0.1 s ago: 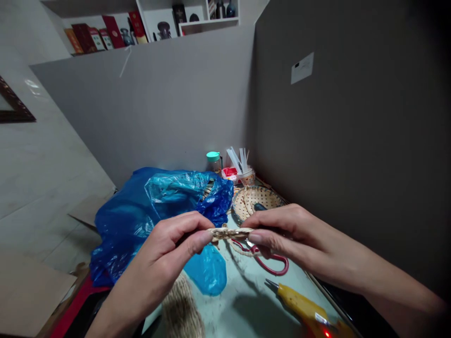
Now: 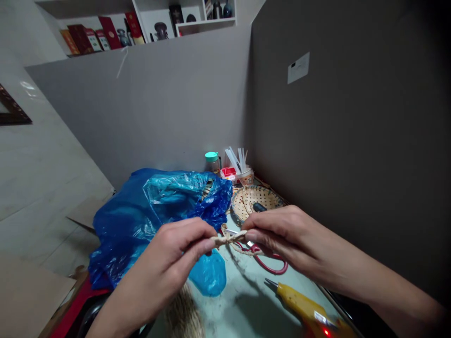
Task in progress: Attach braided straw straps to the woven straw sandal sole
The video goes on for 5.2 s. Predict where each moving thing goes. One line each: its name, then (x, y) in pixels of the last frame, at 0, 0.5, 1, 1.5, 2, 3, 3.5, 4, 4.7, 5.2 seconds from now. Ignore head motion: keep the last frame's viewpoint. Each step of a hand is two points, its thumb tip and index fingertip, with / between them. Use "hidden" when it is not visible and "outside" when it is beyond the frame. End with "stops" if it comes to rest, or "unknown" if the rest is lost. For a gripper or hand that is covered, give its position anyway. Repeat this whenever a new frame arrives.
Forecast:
braided straw strap: (230, 238) (240, 233) (234, 232) (231, 226) (228, 228) (240, 262) (220, 243) (208, 242) (190, 271) (172, 287)
left hand: (221, 239)/(222, 257) (230, 230)/(230, 254) (224, 223)/(222, 249) (221, 215)/(221, 235) (222, 218)/(227, 240) (231, 219)/(242, 209) (206, 211)/(228, 217) (185, 208)/(199, 214) (180, 261)/(181, 275) (162, 286)/(158, 297)
right hand: (243, 236)/(260, 257) (243, 249)/(245, 242) (244, 234)/(246, 251) (241, 232)/(234, 244) (232, 238)/(237, 242) (234, 231)/(241, 249) (219, 256)/(209, 238) (213, 261)/(219, 280) (196, 267)/(210, 284) (180, 279)/(200, 288)

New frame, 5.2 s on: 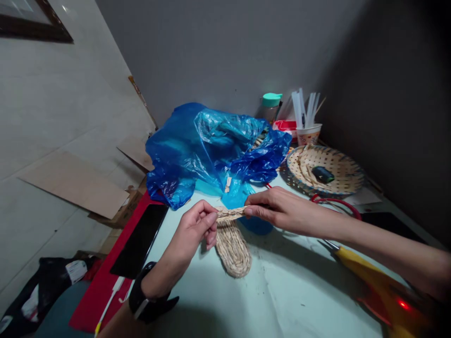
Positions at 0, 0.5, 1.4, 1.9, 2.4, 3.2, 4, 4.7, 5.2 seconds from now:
braided straw strap: (230, 215) (222, 222) (225, 219) (222, 203) (219, 209) (226, 214) (224, 210) (225, 219) (224, 220)
left hand: (220, 211)/(216, 219) (211, 220)/(205, 232) (213, 222)/(207, 229) (214, 215)/(206, 222) (210, 210)/(201, 216) (212, 228)/(218, 226) (211, 224)/(214, 228) (213, 229)/(216, 227) (210, 226)/(216, 224)
right hand: (241, 211)/(256, 223) (230, 219)/(237, 219) (238, 211)/(234, 220) (228, 201)/(225, 201) (231, 216)/(239, 228) (236, 206)/(235, 214) (232, 209)/(241, 219) (232, 216)/(234, 222) (234, 217)/(236, 221)

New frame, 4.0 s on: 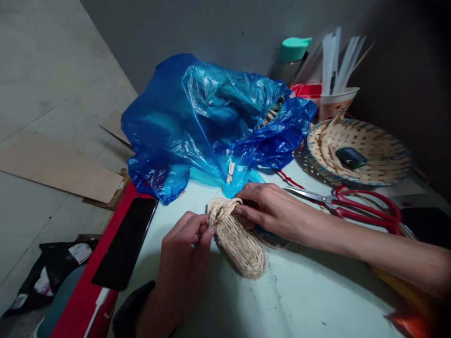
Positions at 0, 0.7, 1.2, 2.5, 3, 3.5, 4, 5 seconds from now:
braided straw strap: (227, 208) (228, 219) (227, 221) (229, 221) (225, 219) (253, 232) (269, 254) (329, 277)
left hand: (210, 226)/(215, 231) (213, 231)/(217, 228) (209, 227)/(216, 224) (205, 229)/(214, 235) (205, 226)/(214, 223) (211, 239)/(217, 246) (211, 246)/(214, 241) unknown
right hand: (237, 207)/(248, 219) (237, 217)/(239, 222) (240, 217)/(243, 222) (237, 217)/(245, 222) (237, 217)/(246, 224) (294, 243)/(313, 261) (360, 282)/(342, 285) (387, 289)/(367, 286)

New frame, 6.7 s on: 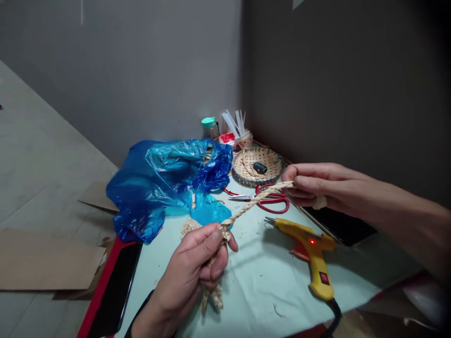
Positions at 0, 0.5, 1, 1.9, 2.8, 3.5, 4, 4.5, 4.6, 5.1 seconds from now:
braided straw strap: (233, 220) (150, 203) (171, 208) (233, 235) (252, 174) (254, 146) (251, 148) (254, 151) (253, 152) (244, 167)
left hand: (222, 227)/(233, 249) (155, 213)/(161, 218) (172, 209)/(180, 216) (255, 250)/(255, 238) (250, 188)/(257, 196) (229, 173)/(233, 170) (238, 183)/(225, 168) (233, 174)/(231, 170) (237, 176)/(230, 170) (235, 188)/(238, 184)
right hand: (289, 180)/(290, 193) (311, 154)/(303, 150) unknown

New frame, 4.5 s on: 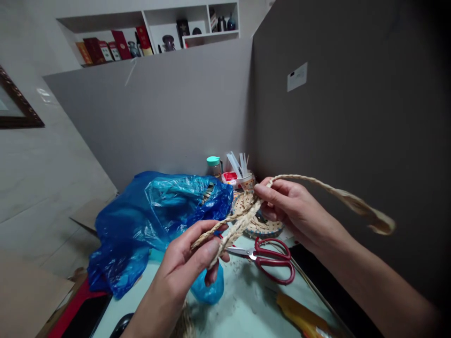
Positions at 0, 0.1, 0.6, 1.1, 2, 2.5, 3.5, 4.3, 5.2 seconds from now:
braided straw strap: (250, 212) (249, 213) (239, 225) (246, 253) (215, 265) (176, 281) (175, 295) (174, 302) (172, 305)
left hand: (225, 239)/(226, 227) (230, 242)/(225, 227) (228, 248)/(232, 242) (207, 222)/(214, 235) (210, 283)/(213, 287) (160, 298)/(160, 305) (159, 308)/(164, 311) (161, 310)/(166, 315) (159, 317)/(157, 319)
right hand: (252, 185)/(263, 199) (252, 186)/(262, 199) (236, 211)/(240, 220) (234, 220)/(244, 234) (217, 259)/(225, 263) (183, 279)/(188, 285) (193, 285)/(199, 294) (189, 290)/(196, 299) (190, 292)/(196, 302)

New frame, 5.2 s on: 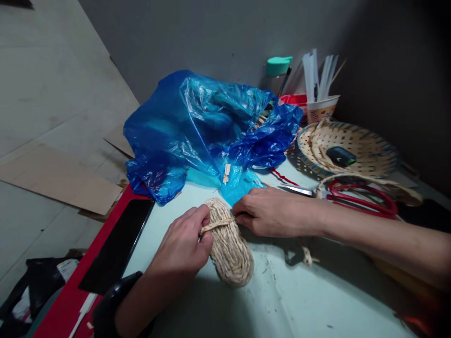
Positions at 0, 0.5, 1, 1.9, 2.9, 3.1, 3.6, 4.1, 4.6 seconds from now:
braided straw strap: (220, 223) (221, 210) (327, 187) hidden hidden hidden (414, 200) (384, 202) (385, 168)
left hand: (206, 230)/(206, 232) (210, 221)/(208, 233) (253, 245)/(277, 305) unknown

